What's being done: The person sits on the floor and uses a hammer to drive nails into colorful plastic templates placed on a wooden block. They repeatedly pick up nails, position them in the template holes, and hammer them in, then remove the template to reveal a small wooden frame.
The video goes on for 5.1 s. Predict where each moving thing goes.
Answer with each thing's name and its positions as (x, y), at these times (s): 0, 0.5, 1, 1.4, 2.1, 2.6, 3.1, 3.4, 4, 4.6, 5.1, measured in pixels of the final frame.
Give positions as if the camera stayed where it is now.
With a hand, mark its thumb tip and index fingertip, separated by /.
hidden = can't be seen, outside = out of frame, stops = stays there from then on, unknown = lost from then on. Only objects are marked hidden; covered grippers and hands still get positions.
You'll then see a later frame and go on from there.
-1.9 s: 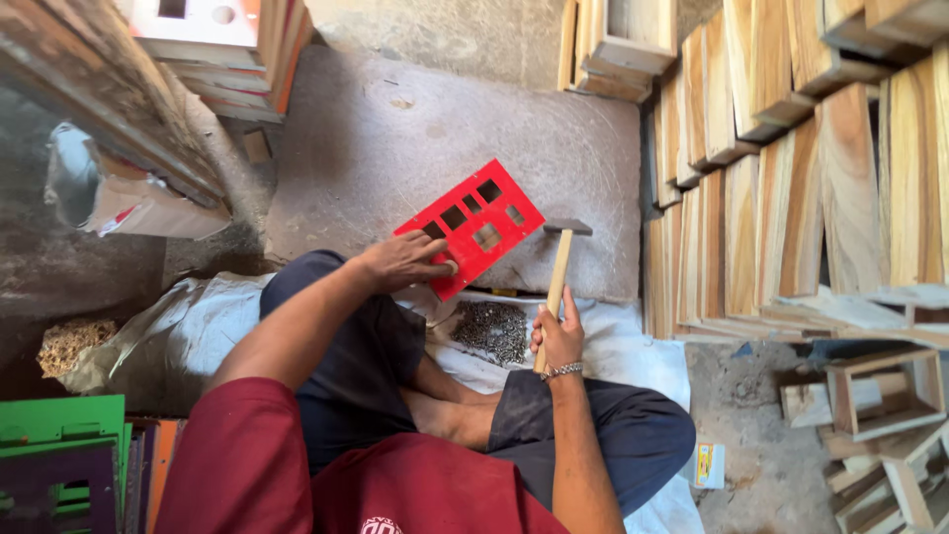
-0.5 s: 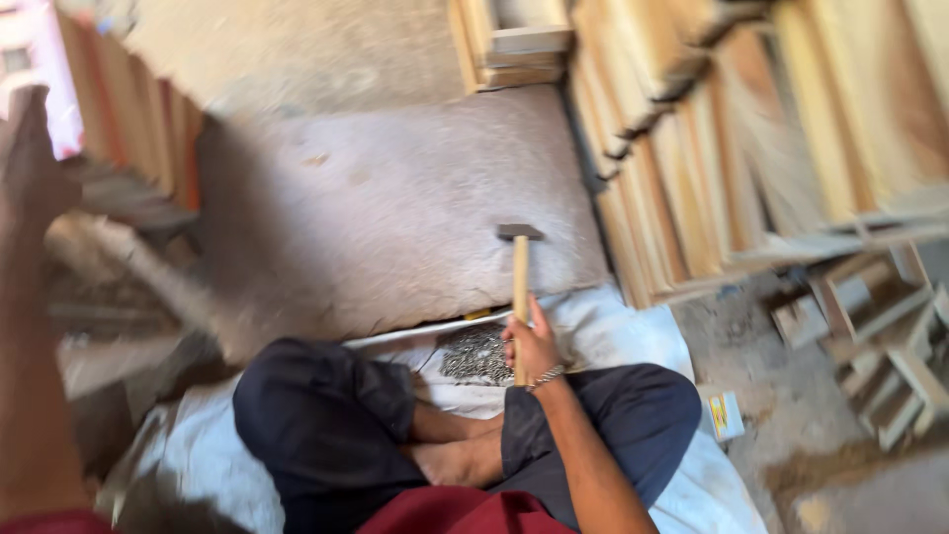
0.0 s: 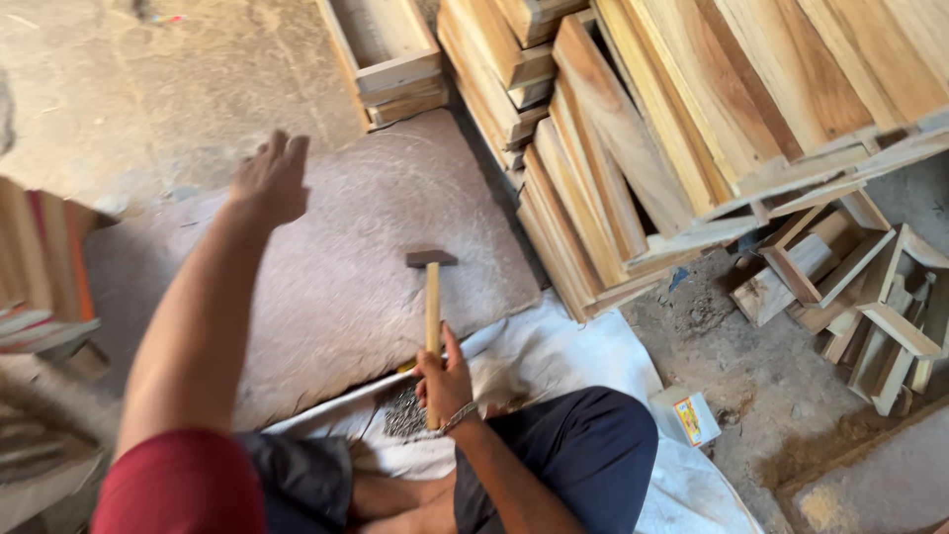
wooden-handled hammer: (433, 314) (431, 320) (430, 318) (439, 323) (423, 330) (401, 304) (404, 409) (290, 390) (395, 367) (434, 306) (434, 306)
open wooden box frame: (380, 36) (371, 44) (302, 306) (339, 320) (282, 318) (279, 316) (280, 326) (328, 290) (330, 279) (316, 317) (316, 317)
left hand: (306, 192)/(301, 132) (370, 127)/(371, 81) (377, 342)/(349, 322) (325, 308)/(313, 282) (279, 312)/(274, 290) (275, 313)/(267, 297) (265, 369)/(163, 347) (292, 333)/(268, 324) (296, 329)/(275, 314) outside outside
right hand: (422, 355)/(443, 324) (426, 360)/(444, 331) (420, 359)/(440, 332) (435, 354)/(436, 342) (417, 365)/(431, 309) (402, 361)/(406, 310) (394, 455)/(402, 398) (300, 476)/(295, 423) (393, 422)/(395, 378) (424, 351)/(435, 312) (425, 347)/(438, 313)

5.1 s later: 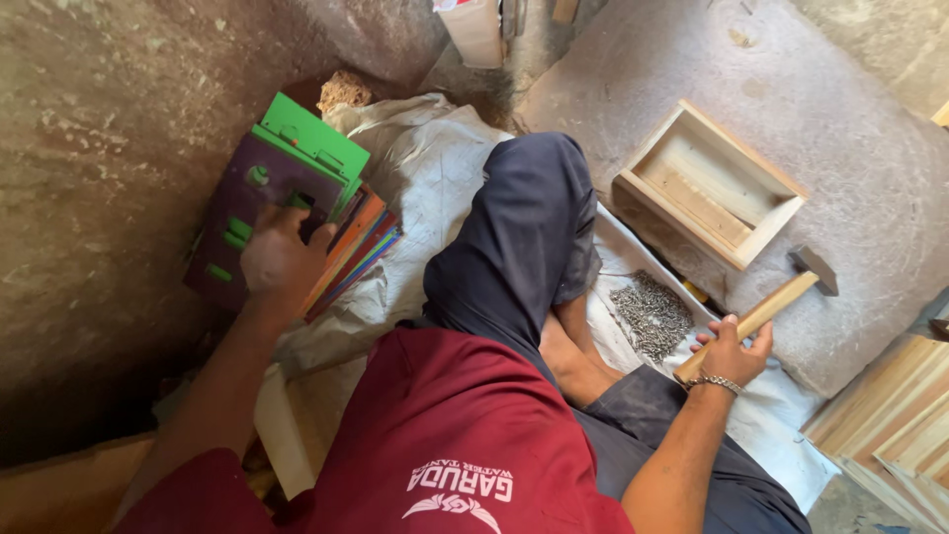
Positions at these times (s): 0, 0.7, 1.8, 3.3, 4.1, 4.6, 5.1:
wooden-handled hammer: (765, 310) (767, 333) (792, 323) (792, 323) (792, 323) (777, 326) (777, 326)
open wooden box frame: (710, 185) (710, 185) (710, 185) (719, 202) stops
purple cutout plate: (261, 223) (761, 181) (748, 180) (740, 189) stops
left hand: (330, 234)/(306, 220) (709, 251)/(704, 241) (696, 121)/(699, 103) (688, 144)/(682, 142) (675, 257)/(690, 260) (663, 337)/(660, 336) (755, 225)/(762, 230)
right hand: (729, 320)/(765, 319) (727, 341)/(771, 346) (732, 268)/(765, 248) (754, 255)/(824, 255) (745, 338)/(809, 348) (727, 353)/(760, 365) (736, 348)/(763, 356)

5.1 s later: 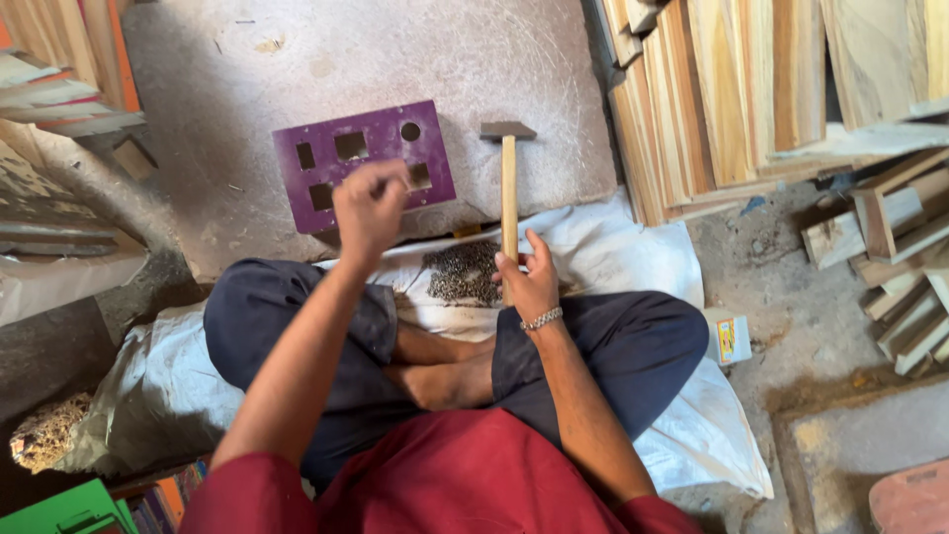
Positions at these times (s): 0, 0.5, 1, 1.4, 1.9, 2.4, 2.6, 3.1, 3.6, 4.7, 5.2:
wooden-handled hammer: (509, 202) (509, 200) (514, 202) (466, 172) (459, 164) (453, 168) (454, 167) (457, 158) (462, 142) (561, 165) (511, 218)
small metal nail: hidden (403, 95) (413, 105) (406, 112) stops
left hand: (396, 179)/(405, 176) (401, 106)/(403, 99) (411, 113)/(409, 116) (406, 119)/(388, 78) (407, 123)/(373, 75) (406, 122)/(371, 74) (406, 123)/(369, 72) (408, 126)/(367, 72) (398, 126)/(359, 66) (383, 124)/(362, 79) (395, 131)/(372, 90)
right hand: (499, 256)/(525, 230) (497, 252)/(514, 228) (505, 229)/(508, 210) (468, 221)/(483, 176) (461, 216)/(468, 169) (462, 218)/(468, 172) (461, 219)/(465, 170) (460, 212)/(466, 165) (471, 202)/(480, 153) (482, 206)/(492, 189) (498, 253)/(522, 212)

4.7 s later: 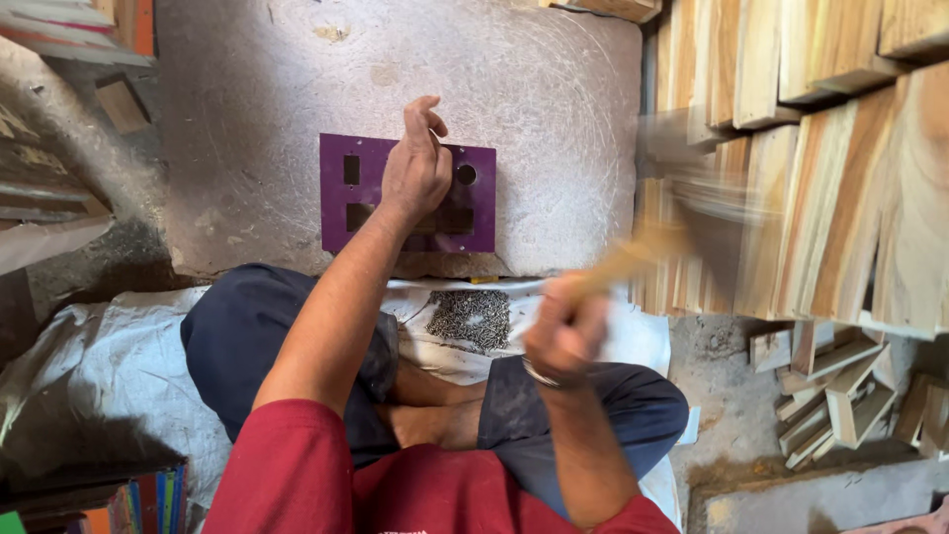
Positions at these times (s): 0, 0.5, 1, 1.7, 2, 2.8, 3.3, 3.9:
wooden-handled hammer: (635, 255) (545, 273) (558, 270) (558, 267) (557, 268) (564, 262) (445, 228) (413, 191)
small metal nail: hidden hidden hidden hidden (344, 147) (373, 132) stops
left hand: (437, 147)/(432, 97) (444, 154)/(435, 109) (474, 338)/(474, 333) (373, 193)/(376, 198) (349, 161)/(348, 153) (367, 140)/(366, 137) (359, 138)/(346, 106) (360, 140)/(319, 95)
right hand: (547, 276)/(563, 263) (527, 307)/(562, 272) (544, 300)/(563, 267) (544, 296)/(563, 264) (544, 295)/(563, 263) (545, 302)/(569, 268) (449, 290)/(464, 244) (429, 254)/(431, 206)

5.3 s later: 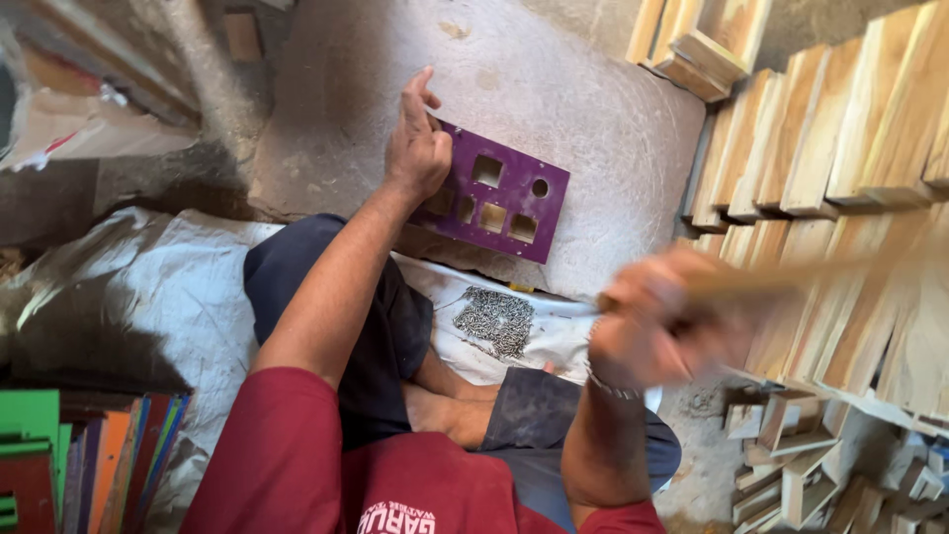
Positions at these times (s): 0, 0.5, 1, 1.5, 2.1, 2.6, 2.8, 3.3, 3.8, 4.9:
wooden-handled hammer: (786, 274) (506, 213) (498, 300) (480, 188) (497, 354) (509, 371) (516, 369) (500, 267) (528, 278) (556, 311)
open wooden box frame: (485, 196) (485, 196) (482, 200) (480, 198) (483, 204) (535, 187) (525, 197) (524, 178) (519, 158) (460, 173)
purple cutout plate: (488, 188) (488, 188) (484, 193) (483, 192) (486, 194) (523, 221) (519, 225) (518, 208) (513, 188) (463, 164)
left hand: (430, 142)/(421, 72) (424, 132)/(415, 68) (434, 124)/(431, 118) (430, 121)/(428, 120) (445, 165)/(428, 129) (472, 195)/(466, 163) (465, 216)/(451, 158) (465, 201)/(459, 146) (466, 195)/(444, 140) (438, 171)/(401, 141)
right hand: (660, 278)/(673, 257) (485, 279)/(514, 240) (486, 354)/(511, 316) (488, 251)/(508, 213) (481, 399)/(507, 353) (487, 411)/(516, 368) (499, 422)/(530, 384) (497, 340)/(523, 296) (510, 350)/(542, 309) (538, 349)/(564, 308)

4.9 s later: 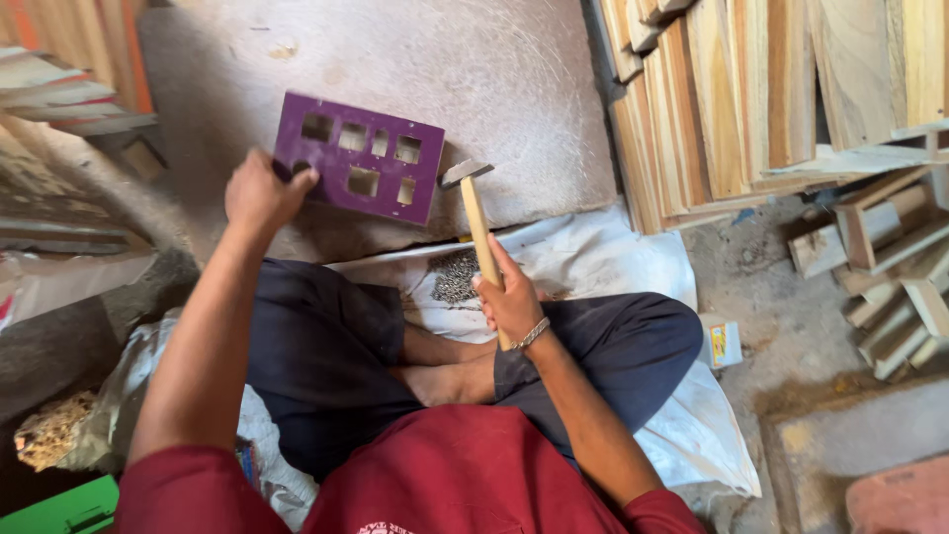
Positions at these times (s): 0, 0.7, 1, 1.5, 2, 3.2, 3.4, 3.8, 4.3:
wooden-handled hammer: (480, 242) (507, 250) (498, 246) (502, 239) (499, 230) (436, 164) (432, 168) (436, 163) (436, 160)
left hand: (315, 173)/(274, 165) (468, 312)/(470, 306) (458, 310)/(462, 306) (394, 181)/(400, 176) (394, 120)/(397, 119) (394, 130)/(361, 80) (392, 130)/(358, 78) (393, 130)/(354, 76) (387, 130)/(348, 73)
right hand: (475, 284)/(491, 236) (496, 278)/(515, 241) (486, 277)/(505, 239) (493, 269)/(511, 233) (496, 263)/(506, 230) (450, 226)/(452, 179) (450, 229)/(450, 181) (449, 224)/(452, 177) (454, 221)/(460, 176)

